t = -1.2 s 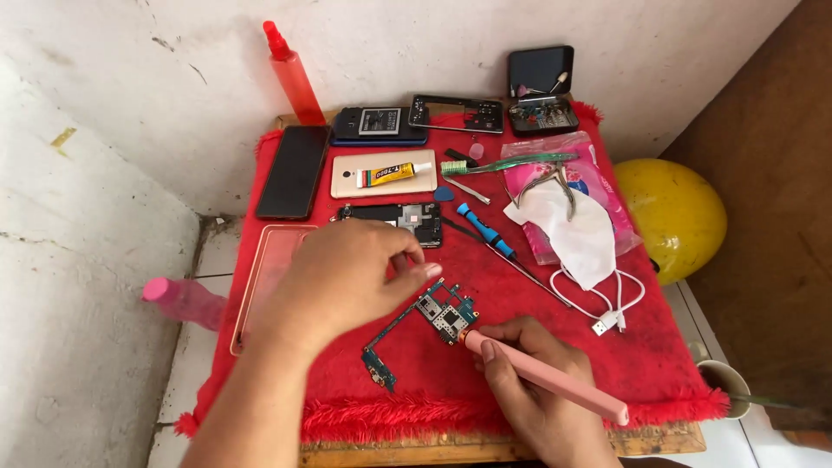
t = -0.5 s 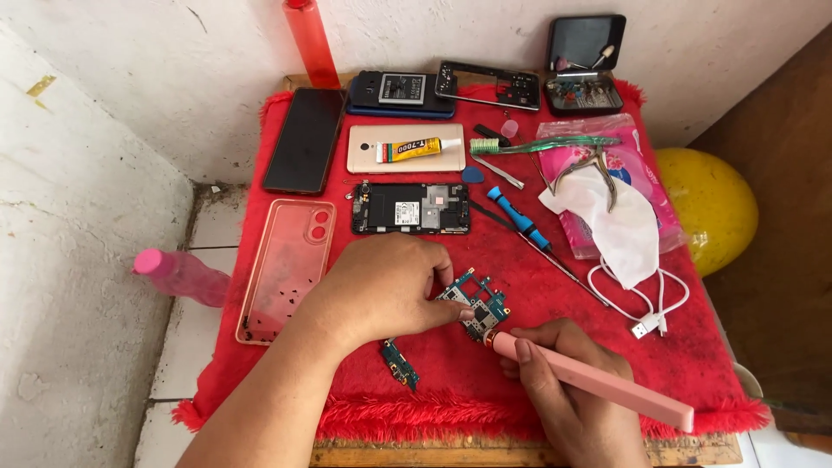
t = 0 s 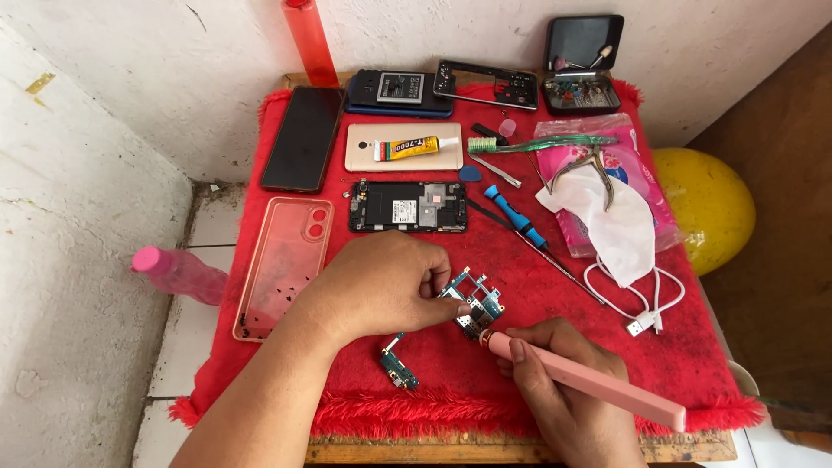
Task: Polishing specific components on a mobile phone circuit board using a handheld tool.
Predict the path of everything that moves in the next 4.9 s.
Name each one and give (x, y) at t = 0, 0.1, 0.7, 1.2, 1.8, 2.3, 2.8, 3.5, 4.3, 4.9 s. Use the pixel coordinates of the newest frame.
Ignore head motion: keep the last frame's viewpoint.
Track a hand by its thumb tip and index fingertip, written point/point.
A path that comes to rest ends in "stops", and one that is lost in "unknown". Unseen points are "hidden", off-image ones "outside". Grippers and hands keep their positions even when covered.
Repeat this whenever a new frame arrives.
left hand: (465, 311)/(433, 301) (465, 309)/(431, 301) (461, 313)/(428, 307) (461, 315)/(427, 305) (461, 316)/(427, 306) (461, 317)/(427, 305) (463, 312)/(425, 305) (461, 282)/(413, 303) (452, 277)/(411, 300) (459, 286)/(427, 305)
right hand: (517, 347)/(505, 345) (518, 349)/(507, 347) (518, 349)/(502, 345) (516, 348)/(503, 344) (513, 349)/(504, 339) (511, 350)/(502, 338) (511, 351)/(503, 337) (505, 356)/(496, 341) (501, 360)/(489, 348) (504, 358)/(494, 348)

